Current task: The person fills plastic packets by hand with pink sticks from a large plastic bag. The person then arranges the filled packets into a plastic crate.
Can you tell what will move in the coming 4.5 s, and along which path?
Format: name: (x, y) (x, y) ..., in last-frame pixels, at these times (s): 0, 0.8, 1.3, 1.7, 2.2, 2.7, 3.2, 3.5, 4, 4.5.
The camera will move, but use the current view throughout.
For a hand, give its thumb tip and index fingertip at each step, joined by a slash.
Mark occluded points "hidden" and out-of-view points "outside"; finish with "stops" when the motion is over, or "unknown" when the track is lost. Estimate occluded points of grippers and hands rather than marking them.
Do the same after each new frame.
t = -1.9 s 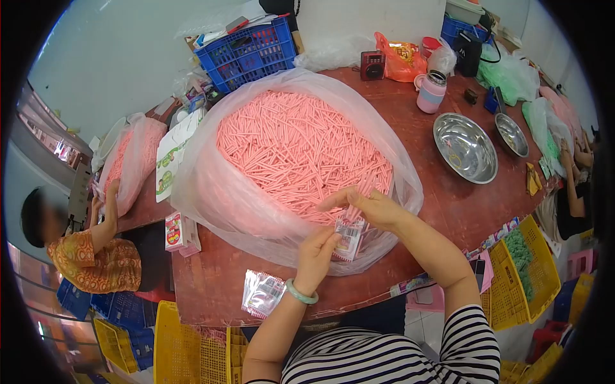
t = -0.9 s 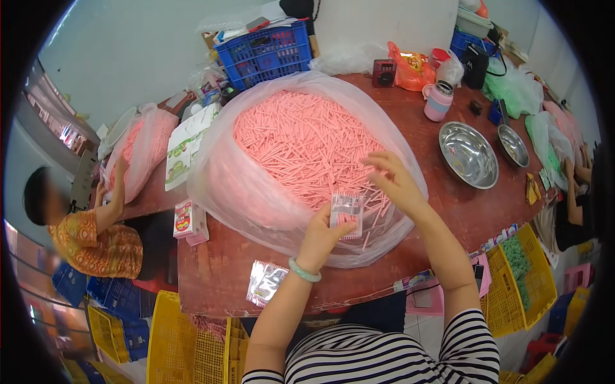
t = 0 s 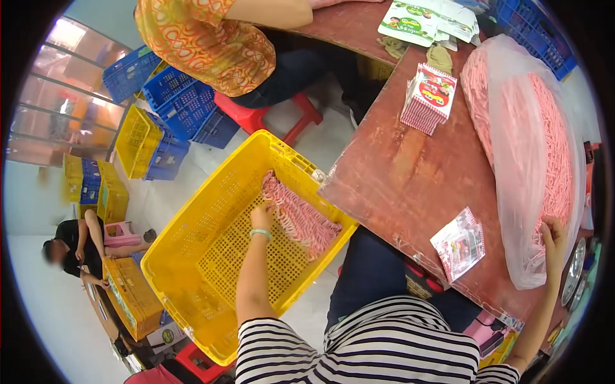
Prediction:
clear packet with pink striped edges: (460, 247) (460, 247) (460, 247) (460, 247) (460, 247) (460, 247) (464, 252) (470, 255) (512, 269) (528, 273)
bunch of pink sticks: hidden hidden hidden hidden hidden hidden hidden hidden (545, 224) (563, 239)
left hand: (273, 207)/(271, 203) (284, 200)/(280, 193) (417, 229)/(426, 220) (469, 241)/(477, 235) (472, 240)/(473, 230) (466, 245)/(464, 239) (468, 241)/(481, 227) (471, 249)/(482, 236) (524, 265)/(524, 266) (542, 263)/(544, 262)
right hand: (545, 225)/(544, 219) (558, 245)/(558, 240) (558, 245)/(559, 234) (550, 245)/(553, 232) (546, 245)/(554, 227) (537, 249)/(544, 235) (535, 243)/(541, 239) (537, 240)/(541, 236) (544, 234)/(543, 232) (562, 239)/(555, 235)

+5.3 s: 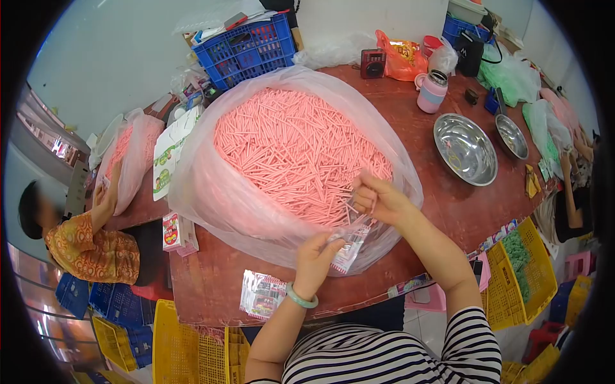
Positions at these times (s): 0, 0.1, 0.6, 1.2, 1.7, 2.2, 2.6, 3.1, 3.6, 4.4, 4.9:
clear packet with pink striped edges: (347, 247) (344, 246) (348, 239) (349, 218) (354, 222) (329, 226) (201, 309) (205, 341) hidden hidden hidden
bunch of pink sticks: (362, 192) (362, 200) (352, 213) (349, 220) (353, 227) (330, 233) hidden hidden hidden hidden hidden
left hand: (340, 242)/(342, 240) (339, 238)/(343, 238) (340, 238)/(344, 243) (342, 221)/(342, 227) (349, 220)/(348, 228) (336, 239)/(330, 216) (210, 314)/(204, 305) (204, 341)/(204, 338) (201, 331)/(201, 328) (255, 297)/(244, 295) (257, 295)/(247, 294)
right hand: (368, 174)/(354, 183) (359, 169)/(343, 181) (354, 184)/(326, 200) (360, 187)/(333, 166) (348, 201)/(342, 191) (333, 223)/(322, 200) (262, 286)/(230, 270) (302, 205)/(294, 193) (356, 192)/(349, 182) (324, 203)/(327, 198) (323, 216)/(319, 204)

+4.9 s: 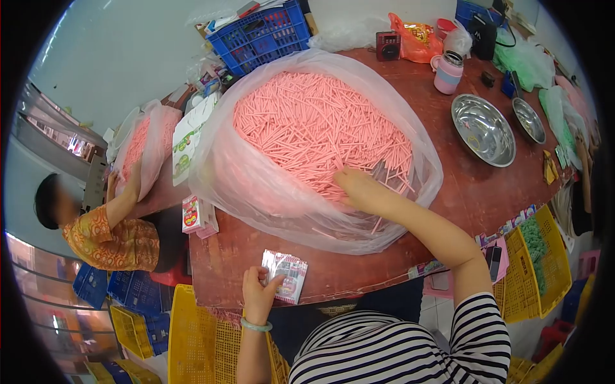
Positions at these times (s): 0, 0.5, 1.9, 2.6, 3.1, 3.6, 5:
clear packet with pink striped edges: (285, 276) (284, 276) (351, 238) (368, 218) (375, 198) (333, 206) (336, 223)
bunch of pink sticks: hidden hidden (366, 178) (379, 180) (375, 201) (333, 213) (333, 230)
left hand: (276, 275)/(266, 274) (265, 274)/(264, 273) (342, 236)/(341, 231) (356, 213)/(358, 209) (366, 195)/(369, 188) (335, 211)/(334, 197) (319, 220)/(331, 215)
right hand: (344, 193)/(339, 181) (340, 202)/(342, 191) (361, 189)/(361, 179) (371, 195)/(370, 187) (381, 166)/(368, 150) (381, 174)/(375, 166) (377, 199)/(374, 195)

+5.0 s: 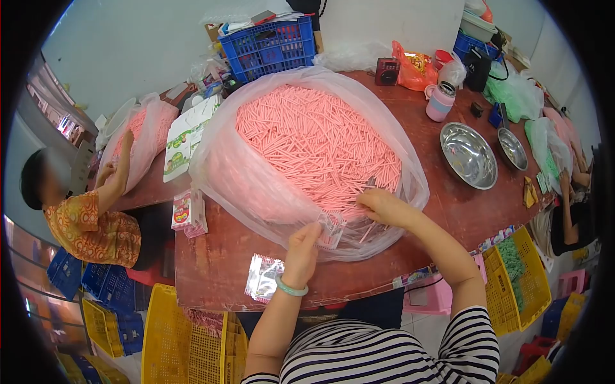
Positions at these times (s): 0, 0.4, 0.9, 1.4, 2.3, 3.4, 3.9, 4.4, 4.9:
clear packet with pink striped edges: (330, 230) (332, 232) (337, 234) (342, 235) (343, 230) (345, 224) (310, 213) (314, 221) (328, 231)
bunch of pink sticks: (328, 236) (331, 238) (334, 240) (337, 239) (343, 236) (346, 231) (311, 219) (314, 228) hidden
few pink sticks: hidden (371, 195) (365, 206) (357, 203) (344, 212) hidden hidden hidden hidden
left hand: (315, 226)/(326, 222) (318, 229)/(330, 226) (323, 229)/(335, 226) (337, 234)/(344, 232) (329, 221)/(344, 221) (351, 232)/(353, 220) (312, 220)/(319, 213) (304, 220)/(316, 216) (319, 227)/(330, 222)
right hand: (368, 212)/(365, 207) (372, 204)/(372, 199) (361, 213)/(360, 208) (351, 211)/(353, 200) (350, 204)/(339, 200) (348, 214)/(344, 202) (370, 219)/(368, 215) (391, 200)/(390, 196) (382, 201)/(384, 198)

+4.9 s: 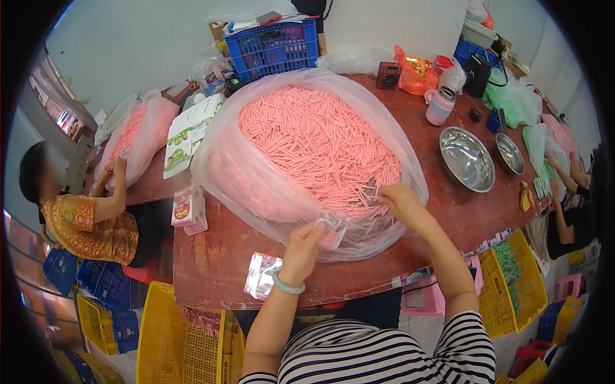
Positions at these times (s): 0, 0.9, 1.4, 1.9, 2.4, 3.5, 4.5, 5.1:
clear packet with pink striped edges: (331, 229) (344, 238) (275, 275) (183, 325) hidden hidden hidden hidden
left hand: (322, 225)/(332, 221) (328, 225)/(344, 224) (283, 277)/(283, 259) (182, 326)/(181, 325) (188, 316)/(185, 314) (284, 255)/(278, 238) (285, 254)/(293, 238) (295, 253)/(300, 245)
right hand: (382, 201)/(384, 199) (344, 220)/(346, 216) (283, 267)/(278, 263) (288, 207)/(284, 204) (317, 202)/(312, 197) (355, 233)/(360, 214) (419, 184)/(414, 176) (351, 232)/(343, 225)

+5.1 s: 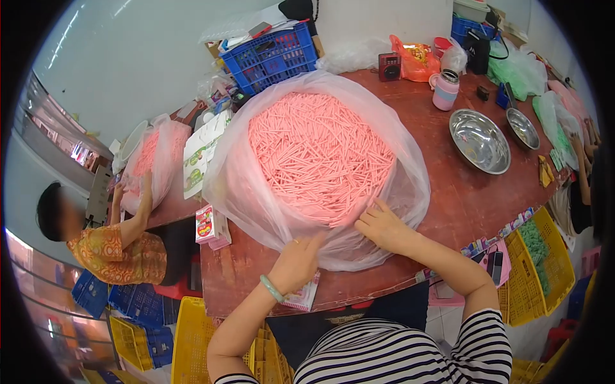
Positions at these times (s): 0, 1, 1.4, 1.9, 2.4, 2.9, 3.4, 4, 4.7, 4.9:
clear packet with pink striped edges: (302, 292) (302, 292) (302, 292) (302, 292) (302, 292) (302, 292) (296, 286) (275, 292) (327, 267) (337, 264)
bunch of pink sticks: hidden hidden hidden hidden hidden hidden hidden (353, 210) (362, 195) (361, 199)
left hand: (315, 258)/(319, 250) (288, 242)/(294, 234) (288, 251)/(296, 241) (288, 271)/(300, 252) (289, 283)/(275, 280) (286, 283)/(276, 281) (276, 284)/(274, 278) (263, 285)/(264, 281) (318, 253)/(324, 249) (328, 250)/(335, 245)
right hand: (369, 231)/(360, 225) (368, 236)/(367, 232) (354, 239)/(352, 232) (348, 221)/(344, 208) (351, 221)/(344, 213) (353, 223)/(349, 217) (356, 226)/(354, 222) (357, 220)/(354, 214) (360, 195)/(357, 197) (357, 193)/(352, 196)

